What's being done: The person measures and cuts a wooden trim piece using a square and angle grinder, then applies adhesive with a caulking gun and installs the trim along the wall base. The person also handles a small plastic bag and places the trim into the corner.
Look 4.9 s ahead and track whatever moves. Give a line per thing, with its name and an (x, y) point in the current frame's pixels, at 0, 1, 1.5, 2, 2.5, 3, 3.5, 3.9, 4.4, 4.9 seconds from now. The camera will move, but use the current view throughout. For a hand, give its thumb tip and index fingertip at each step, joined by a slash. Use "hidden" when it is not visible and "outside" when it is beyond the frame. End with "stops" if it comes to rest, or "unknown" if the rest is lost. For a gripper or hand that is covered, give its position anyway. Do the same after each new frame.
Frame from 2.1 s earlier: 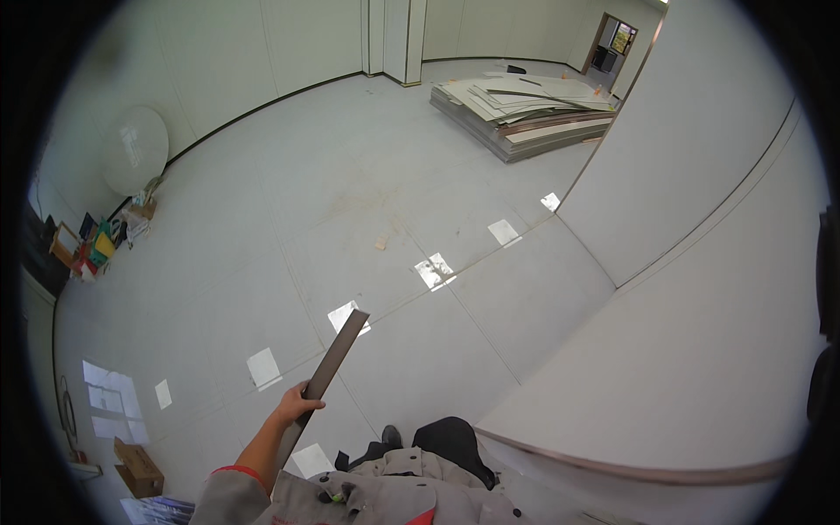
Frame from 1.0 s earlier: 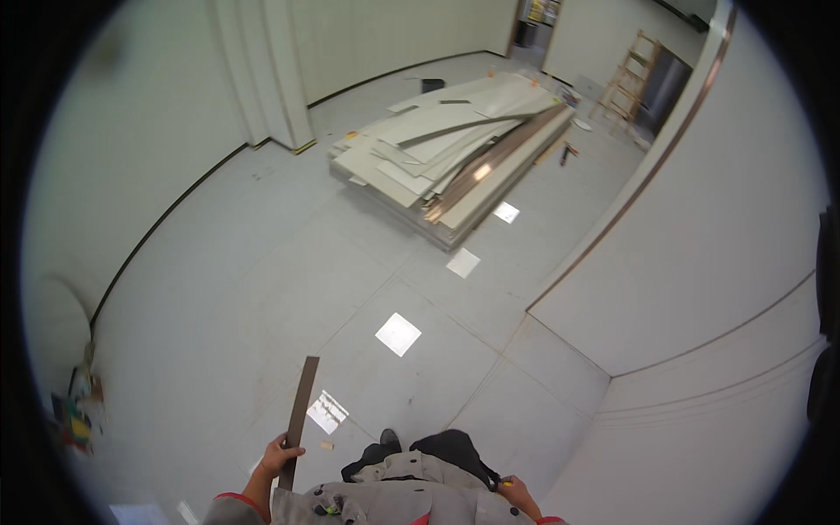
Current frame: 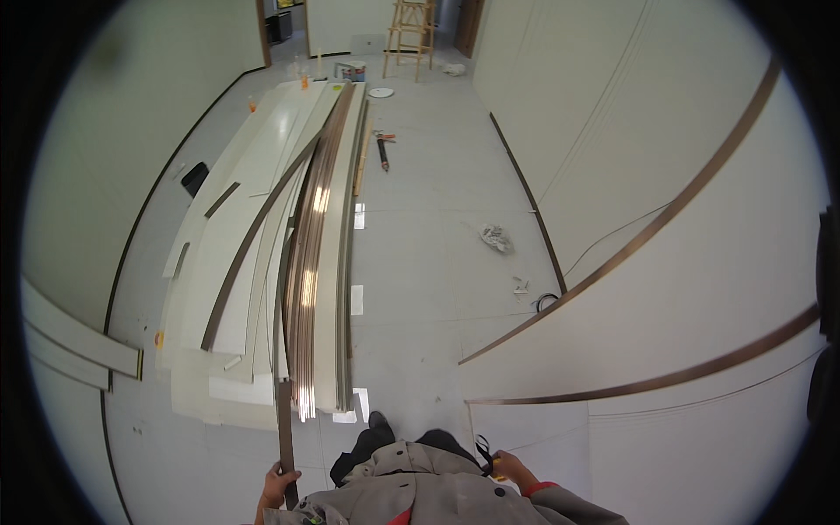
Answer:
dark brown baseboard trim strip: (286, 459) (432, 163) (501, 192) (538, 241) (527, 294) (511, 325) (503, 339) (518, 337) (523, 349) (529, 348)
yellow tape measure: (499, 475) (441, 355) (405, 303) (406, 253) (411, 283) (424, 325) (431, 320) stops
left hand: (300, 473)/(293, 462) (398, 187)/(403, 182) (494, 189)/(514, 198) (498, 247)/(503, 266) (474, 300)/(469, 309) (482, 330)/(478, 334) (486, 337)/(486, 338) (492, 344)/(493, 345) (547, 348)/(551, 348) (553, 345)/(558, 345)
right hand: (484, 468)/(492, 462) (442, 339)/(447, 355) (411, 290)/(406, 306) (421, 246)/(407, 272) (420, 273)/(410, 288) (428, 319)/(426, 329) (420, 343)/(418, 346) (448, 342)/(446, 345) (451, 351)/(449, 352) (457, 352)/(455, 353)

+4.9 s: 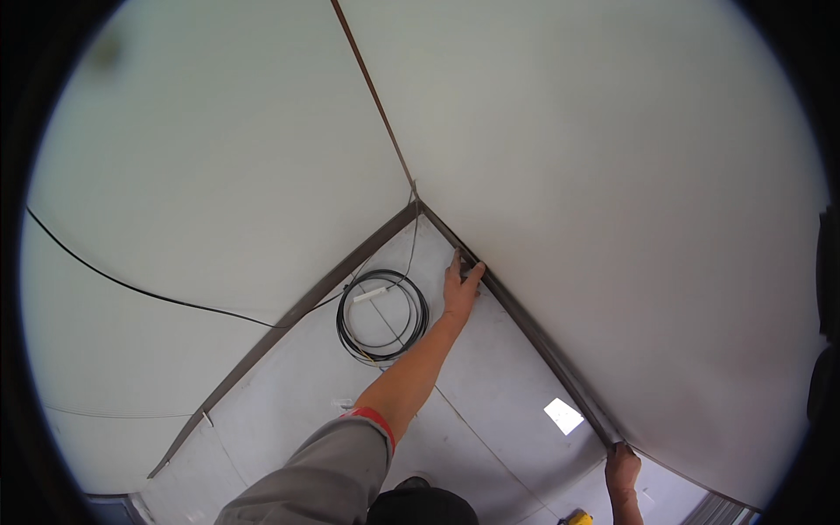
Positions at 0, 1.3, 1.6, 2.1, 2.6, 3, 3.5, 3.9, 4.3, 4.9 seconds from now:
dark brown baseboard trim strip: (525, 322) (522, 320) (518, 324) (520, 342) (541, 338) (551, 346) stops
small clear plastic bag: (467, 270) (457, 270) (443, 263) (423, 254) (462, 320) (312, 452) (354, 428) (369, 440) (417, 462) (442, 498)
left hand: (482, 264)/(461, 250) (451, 237)/(439, 229) (437, 251)/(427, 233) (415, 230)/(417, 226) (476, 331)/(477, 318) (320, 458)/(318, 450) (358, 438)/(347, 428) (351, 447)/(365, 439) (391, 455)/(408, 450) (455, 481)/(454, 482)
right hand: (612, 450)/(614, 452) (615, 446)/(621, 440) (621, 459)/(635, 452) (618, 446)/(622, 442) (621, 459)/(625, 452) (633, 460)/(634, 453) (572, 474)/(574, 464) (450, 468)/(448, 441) (426, 469)/(430, 466) (458, 501)/(464, 496)

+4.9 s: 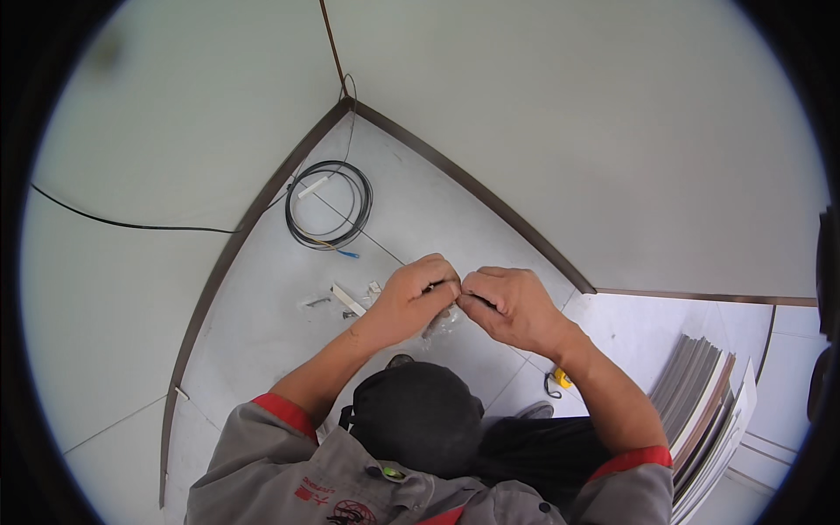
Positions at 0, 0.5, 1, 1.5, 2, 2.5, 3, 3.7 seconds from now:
small clear plastic bag: (448, 312) (432, 288) (445, 301) hidden hidden hidden hidden hidden
small brown trim corner connector: hidden (471, 351) (526, 275) (595, 314) (591, 323) (581, 316) (584, 301) (582, 299)
left hand: (453, 287)/(452, 293) (437, 246)/(439, 253) (463, 269)/(458, 273) (407, 320)/(408, 308) (596, 326)/(589, 320) (582, 311)/(574, 305) (561, 271)/(549, 272) (565, 272)/(554, 274)
right hand: (465, 306)/(468, 299) (462, 357)/(459, 348) (543, 264)/(543, 266) (606, 316)/(604, 314) (592, 328)/(590, 324) (577, 318)/(581, 316) (580, 301)/(583, 298) (579, 298)/(583, 294)

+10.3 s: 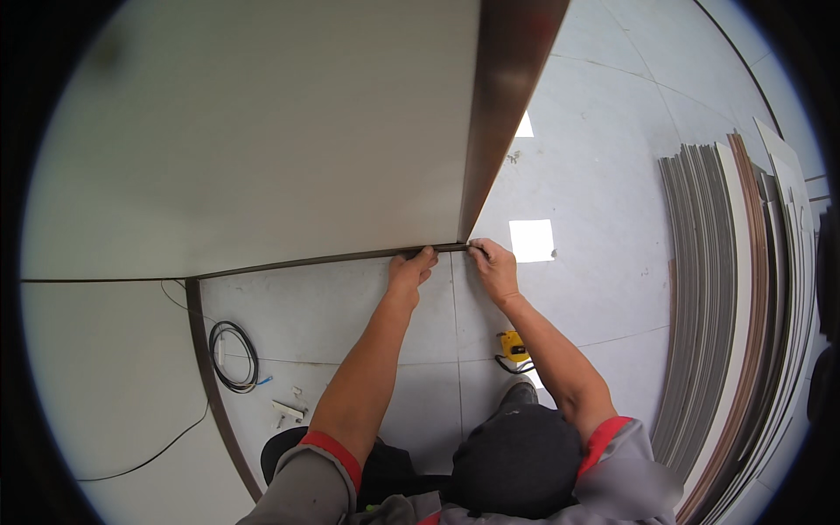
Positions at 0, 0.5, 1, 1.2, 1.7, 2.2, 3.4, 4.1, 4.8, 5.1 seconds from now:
dark brown baseboard trim strip: (332, 257) (330, 259) (329, 258) (329, 259) (330, 259) (320, 257) (318, 239) (317, 232) (335, 243) (327, 272)
small brown trim corner connector: (476, 249) (473, 250) (476, 247) (474, 247) (474, 246) (482, 242) (548, 221) stops
left hand: (431, 247)/(429, 249) (432, 246)/(429, 249) (432, 247)/(428, 250) (431, 247)/(428, 251) (433, 246)/(431, 249) (443, 242)/(437, 247) (288, 329)/(275, 309) (275, 338)/(272, 329) (286, 295)/(277, 288) (303, 303)/(288, 278)
right hand: (473, 250)/(474, 244) (480, 255)/(474, 244) (471, 251)/(474, 246) (470, 249)/(474, 245) (471, 251)/(474, 243) (477, 249)/(476, 233) (467, 244)/(447, 219) (455, 221)/(453, 220) (482, 244)/(479, 242) (492, 277)/(482, 269)

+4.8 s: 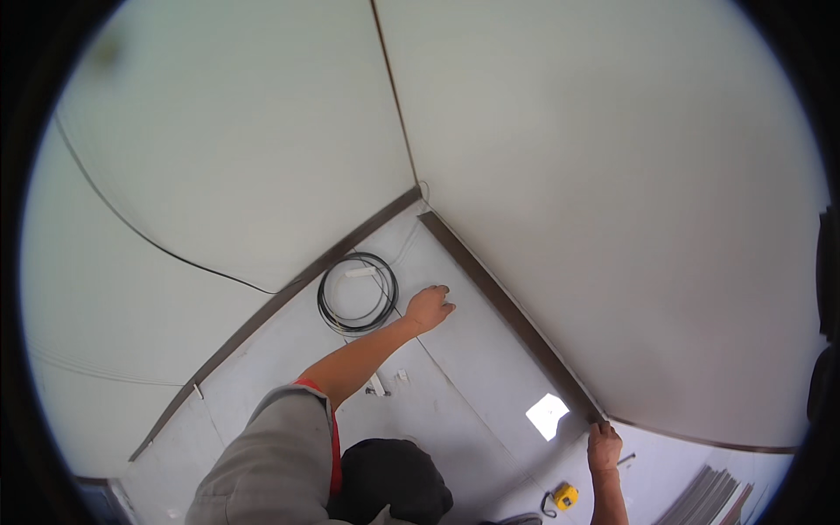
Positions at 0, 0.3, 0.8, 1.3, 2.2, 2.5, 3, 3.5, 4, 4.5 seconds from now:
dark brown baseboard trim strip: (517, 320) (513, 348) (525, 357) (517, 359) (530, 346) stops
left hand: (448, 308)/(446, 293) (454, 330)/(470, 305) (449, 310)/(474, 290) (443, 303)/(467, 284) (335, 412)/(334, 392) (344, 494)/(330, 476) outside outside outside outside
right hand: (594, 434)/(594, 431) (575, 456)/(575, 446) (574, 474)/(579, 470) outside (569, 502)/(585, 489) (584, 501)/(592, 495) (596, 491)/(602, 487) (578, 478)/(582, 466) (540, 472)/(549, 465) (460, 444)/(471, 442)

